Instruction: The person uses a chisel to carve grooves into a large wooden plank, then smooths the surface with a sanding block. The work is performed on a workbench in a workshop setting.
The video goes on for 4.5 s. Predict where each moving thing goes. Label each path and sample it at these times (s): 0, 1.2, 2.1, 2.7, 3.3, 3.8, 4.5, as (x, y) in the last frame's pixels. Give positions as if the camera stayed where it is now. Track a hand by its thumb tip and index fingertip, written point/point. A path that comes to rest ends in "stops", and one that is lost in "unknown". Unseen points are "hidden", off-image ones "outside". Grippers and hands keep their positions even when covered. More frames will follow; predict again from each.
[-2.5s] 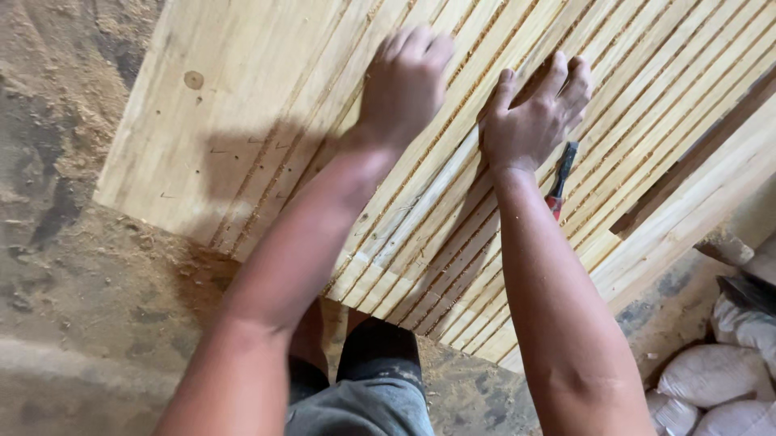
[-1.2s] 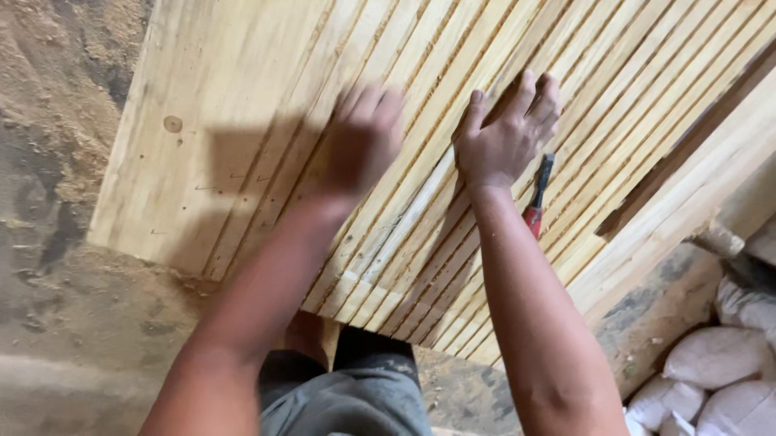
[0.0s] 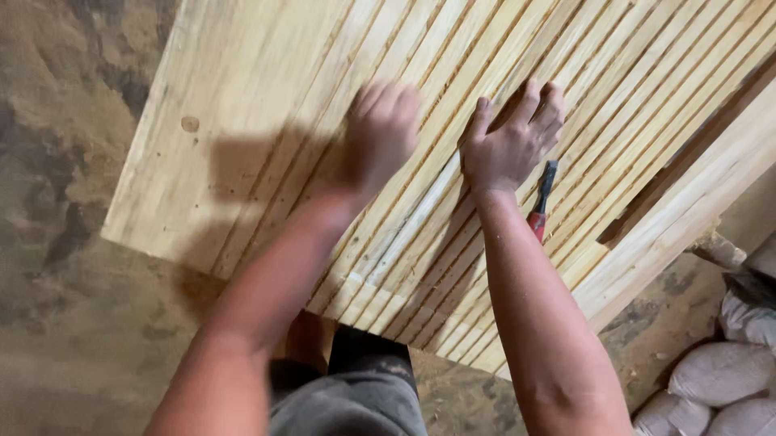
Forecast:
small sanding block: (390, 109) (410, 43) (345, 181) (353, 142) (346, 164) (326, 189) (373, 88)
left hand: (405, 103)/(412, 101) (426, 55)/(427, 55) (367, 162)/(367, 166) (372, 139)/(374, 140) (362, 170)/(369, 156) (345, 188)/(347, 193) (388, 93)/(390, 95)
right hand: (486, 98)/(537, 77) (480, 99)/(532, 74) (480, 99)/(533, 72) (472, 101)/(523, 76) (471, 100)/(522, 75) (470, 96)/(520, 71) (473, 93)/(526, 66)

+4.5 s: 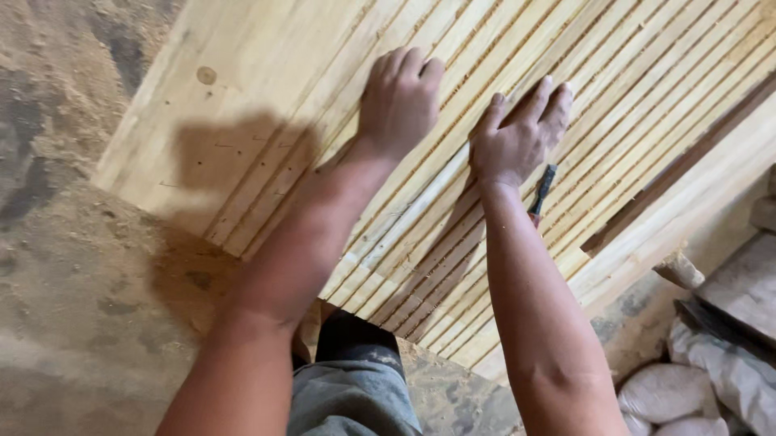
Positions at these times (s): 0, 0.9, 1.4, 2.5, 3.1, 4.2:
small sanding block: (410, 75) (403, 98) (377, 129) (432, 48) (363, 142) (315, 189)
left hand: (424, 82)/(426, 84) (436, 74)/(439, 70) (401, 121)/(401, 124) (447, 58)/(455, 43) (378, 142)/(377, 145) (328, 192)/(332, 194)

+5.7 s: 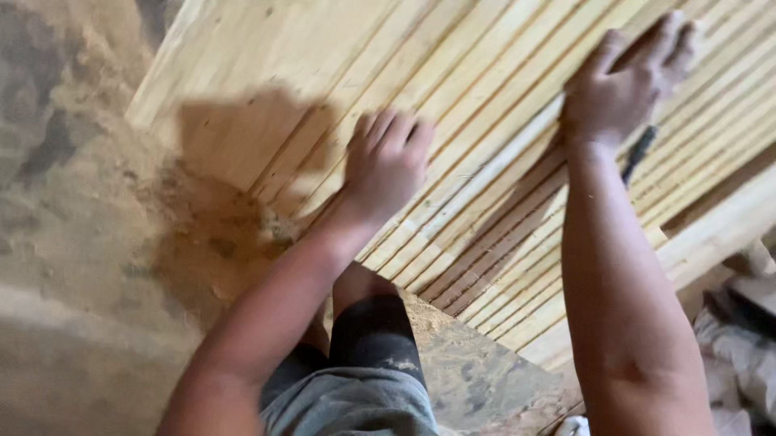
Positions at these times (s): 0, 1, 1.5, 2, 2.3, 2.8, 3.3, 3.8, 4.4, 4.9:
small sanding block: (398, 136) (451, 64) (481, 33) (465, 43) outside (495, 10) (369, 150) (359, 157) (352, 157) (365, 138)
left hand: (417, 137)/(415, 141) (471, 67)/(486, 52) (516, 16)/(516, 20) (513, 1)/outside outside (523, 6)/(528, 5) (395, 133)/(401, 118) (397, 126)/(398, 112) (372, 147)/(383, 130) (392, 135)/(389, 139)
right hand: (620, 30)/(687, 9) (615, 22)/outside (615, 19)/outside (612, 19)/outside (605, 25)/(687, 2) (603, 25)/outside (604, 23)/(681, 3) (594, 23)/(667, 4) (590, 22)/(664, 3) (598, 21)/(669, 3)

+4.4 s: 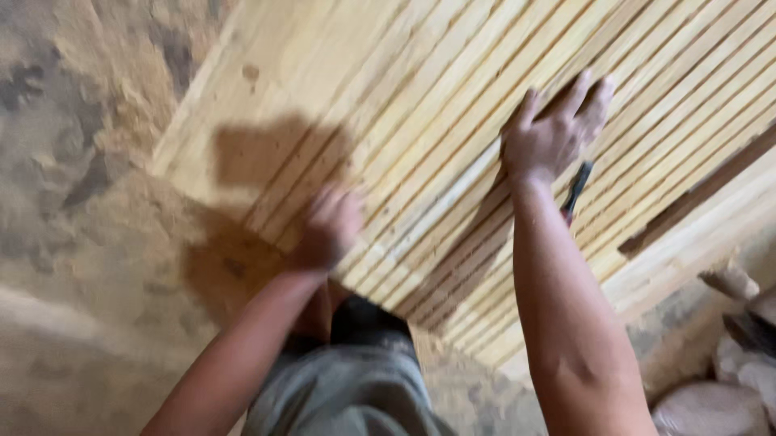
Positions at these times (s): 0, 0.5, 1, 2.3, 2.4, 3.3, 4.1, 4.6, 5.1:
small sanding block: (338, 208) (348, 192) (397, 151) (447, 121) (463, 88) (529, 50) (328, 249) (292, 260) (283, 264)
left hand: (356, 200)/(364, 185) (371, 189)/(369, 192) (407, 159)/(410, 159) (463, 111)/(464, 113) (475, 91)/(478, 86) (545, 52)/(544, 46) (350, 218)/(351, 211) (318, 236)/(317, 237) (312, 241)/(310, 245)
right hand: (534, 90)/(593, 72) (541, 89)/(598, 72) (533, 96)/(587, 77) (535, 101)/(592, 81) (536, 98)/(593, 78) (577, 92)/(644, 77) (494, 110)/(544, 91) (501, 108)/(543, 95) (515, 104)/(527, 106)

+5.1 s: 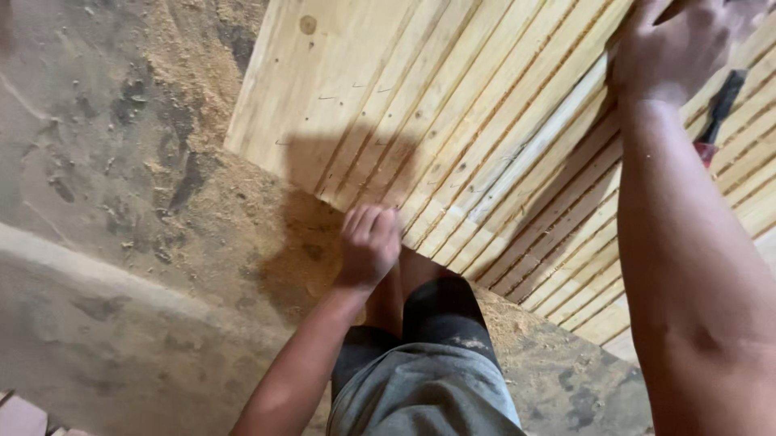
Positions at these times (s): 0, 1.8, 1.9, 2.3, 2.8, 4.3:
small sanding block: (375, 225) (407, 183) (388, 225) (431, 141) (445, 105) hidden
left hand: (402, 198)/(401, 203) (430, 172)/(427, 176) (411, 197)/(408, 203) (448, 141)/(447, 146) (470, 100)/(473, 93) unknown
right hand: outside outside/(673, 12) (659, 4)/(668, 12) unknown

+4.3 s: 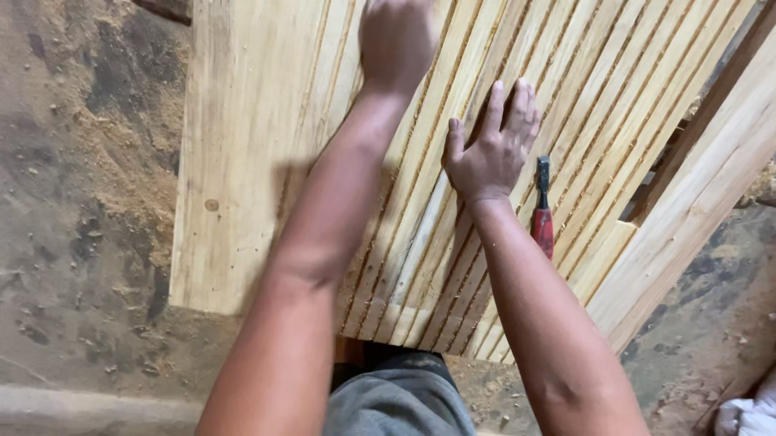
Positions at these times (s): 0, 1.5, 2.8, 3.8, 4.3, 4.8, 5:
small sanding block: hidden (347, 238) (336, 283) (346, 210) (357, 192) (352, 218) (364, 164)
right hand: (455, 120)/(502, 84) (453, 117)/(500, 81) (462, 87)/(512, 43) (463, 89)/(512, 49) (461, 91)/(508, 51) (468, 87)/(516, 48) (470, 91)/(518, 54)

